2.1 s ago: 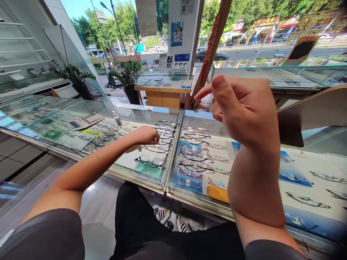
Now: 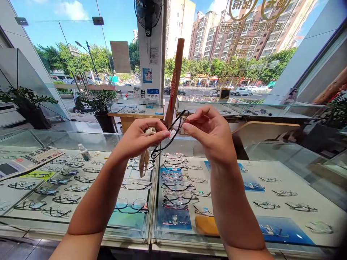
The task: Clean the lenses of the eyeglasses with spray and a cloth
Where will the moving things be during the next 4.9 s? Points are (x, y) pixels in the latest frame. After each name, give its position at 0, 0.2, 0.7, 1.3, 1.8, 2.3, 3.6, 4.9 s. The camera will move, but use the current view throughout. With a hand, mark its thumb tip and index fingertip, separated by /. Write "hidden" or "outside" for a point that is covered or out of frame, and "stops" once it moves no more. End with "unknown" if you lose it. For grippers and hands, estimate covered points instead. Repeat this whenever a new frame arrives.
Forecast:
black-framed eyeglasses: (171, 134) (171, 132) (169, 131) (171, 127) (167, 126) (167, 117) (164, 106) (169, 114)
left hand: (172, 134)/(165, 138) (173, 135)/(165, 138) (170, 132)/(163, 136) (170, 127)/(164, 133) (164, 126)/(157, 131) (162, 121)/(157, 126) (156, 110)/(154, 117) (167, 123)/(162, 127)
right hand: (181, 125)/(196, 120) (183, 124)/(197, 119) (177, 130)/(192, 124) (170, 134)/(188, 128) (182, 129)/(193, 125) (197, 117)/(203, 117) (174, 125)/(191, 126) (157, 132)/(160, 124)

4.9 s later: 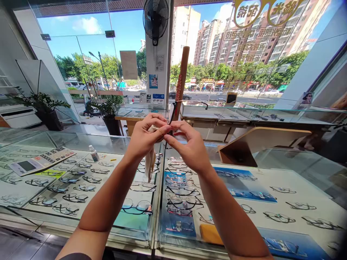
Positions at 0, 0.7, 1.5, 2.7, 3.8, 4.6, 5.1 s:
black-framed eyeglasses: (175, 119) (187, 118) (194, 116) (168, 129) (183, 122) (197, 123) (197, 141)
beige cleaning cloth: (150, 159) (123, 164) (94, 180) stops
small spray bottle: (94, 154) (94, 154) (94, 154) (149, 129) (133, 124) (79, 158) (81, 157)
left hand: (172, 127)/(168, 131) (131, 118)/(134, 129) (104, 150)/(94, 148) (158, 117)/(155, 141) (136, 120)/(138, 126) (91, 156)/(82, 156) (111, 164)/(104, 165)
right hand: (163, 136)/(165, 128) (177, 132)/(177, 125) (184, 128)/(182, 123) (167, 135)/(165, 143) (181, 122)/(177, 127) (190, 128)/(186, 131) (193, 144)/(190, 147)

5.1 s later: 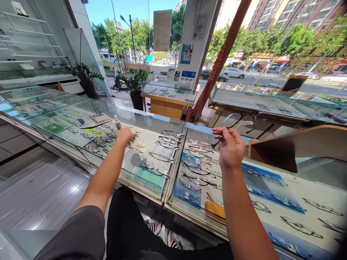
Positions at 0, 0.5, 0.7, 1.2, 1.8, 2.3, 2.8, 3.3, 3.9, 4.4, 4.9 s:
black-framed eyeglasses: (229, 128) (218, 130) (221, 130) (225, 131) (228, 125) (217, 104) (224, 104) (222, 105) (227, 104) (228, 104) (229, 101)
beige cleaning cloth: (134, 144) (138, 129) (170, 118) (206, 135) (195, 128) (194, 129) (202, 133) (197, 127) (203, 128) (204, 129) (206, 131)
left hand: (136, 134)/(131, 134) (129, 114)/(131, 117) (152, 101)/(151, 103) (207, 107)/(205, 114) (203, 102)/(197, 110) (201, 100)/(192, 111) (205, 104)/(193, 115) (203, 101)/(196, 110) (203, 103)/(198, 110) (214, 110)/(206, 117) (220, 121)/(211, 127)
right hand: (224, 130)/(219, 133) (214, 132)/(210, 135) (217, 131)/(211, 134) (225, 133)/(220, 134) (229, 122)/(224, 123) (217, 102)/(208, 106) (222, 104)/(212, 109) (219, 104)/(210, 111) (225, 103)/(215, 108) (227, 101)/(216, 106) (225, 104)/(212, 108)

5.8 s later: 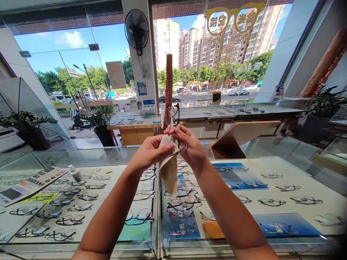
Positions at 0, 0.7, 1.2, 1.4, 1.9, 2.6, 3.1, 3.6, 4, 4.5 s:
black-framed eyeglasses: (173, 125) (173, 124) (174, 123) (170, 120) (163, 123) (172, 122) (169, 122) (166, 130) (163, 134) (162, 137)
beige cleaning cloth: (169, 163) (168, 154) (169, 164) (170, 155) (159, 148) (170, 148) (166, 161) (154, 144) (153, 152) (155, 154)
left hand: (176, 145)/(176, 146) (177, 140)/(175, 137) (169, 135)/(172, 144) (173, 140)/(177, 137) (166, 135)/(164, 132) (178, 141)/(176, 128) (163, 130)/(166, 141) (144, 123)/(148, 142) (154, 126)/(156, 134) (163, 131)/(158, 135)
right hand: (175, 128)/(171, 134) (174, 129)/(168, 138) (174, 127)/(163, 133) (172, 120)/(169, 126) (166, 131)/(159, 136) (177, 126)/(173, 130) (168, 126)/(163, 129) (166, 131)/(162, 136) (163, 135)/(163, 144) (163, 138)/(162, 148)

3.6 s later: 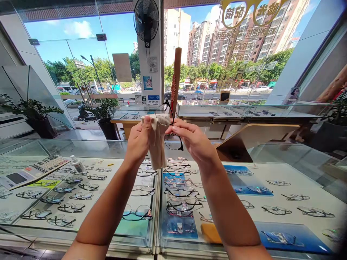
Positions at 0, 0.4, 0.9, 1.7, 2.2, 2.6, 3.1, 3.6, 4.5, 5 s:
black-framed eyeglasses: (171, 126) (168, 131) (167, 133) (166, 133) (170, 131) (170, 130) (169, 136) (166, 137) (162, 137) (168, 137)
beige cleaning cloth: (157, 141) (156, 149) (158, 152) (156, 148) (159, 150) (161, 147) (158, 152) (156, 151) stops
left hand: (148, 118)/(151, 137) (159, 122)/(161, 130) (168, 128)/(163, 131) (153, 118)/(159, 124) (166, 131)/(166, 121) (164, 128)/(163, 125) (157, 120)/(161, 128) (160, 121)/(157, 129) (154, 120)/(152, 129) (154, 126)/(156, 129)
right hand: (172, 127)/(167, 133) (168, 132)/(167, 141) (167, 135)/(166, 146) (165, 132)/(162, 143) (168, 129)/(167, 139) (169, 129)/(168, 140) (166, 136)/(169, 147) (162, 138)/(165, 148) (158, 137)/(159, 148) (165, 134)/(167, 145)

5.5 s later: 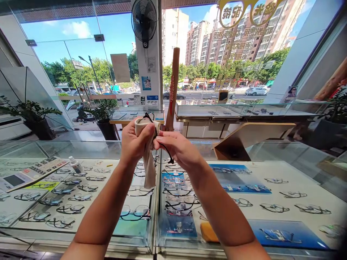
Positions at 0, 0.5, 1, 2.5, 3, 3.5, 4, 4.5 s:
black-framed eyeglasses: (159, 137) (170, 131) (174, 133) (160, 112) (162, 114) (163, 115) stops
beige cleaning cloth: (147, 150) (149, 147) (146, 130) (131, 127) (132, 127) (135, 127) stops
left hand: (154, 123)/(148, 131) (139, 111)/(147, 118) (167, 142)/(158, 108) (153, 122)/(133, 103) (155, 121)/(139, 110) (157, 122)/(143, 111) stops
right hand: (154, 138)/(157, 150) (169, 126)/(170, 138) (174, 131)/(176, 142) (172, 122)/(182, 104) (174, 122)/(181, 107) (175, 123)/(182, 108) (176, 124)/(184, 109) (176, 123)/(185, 108)

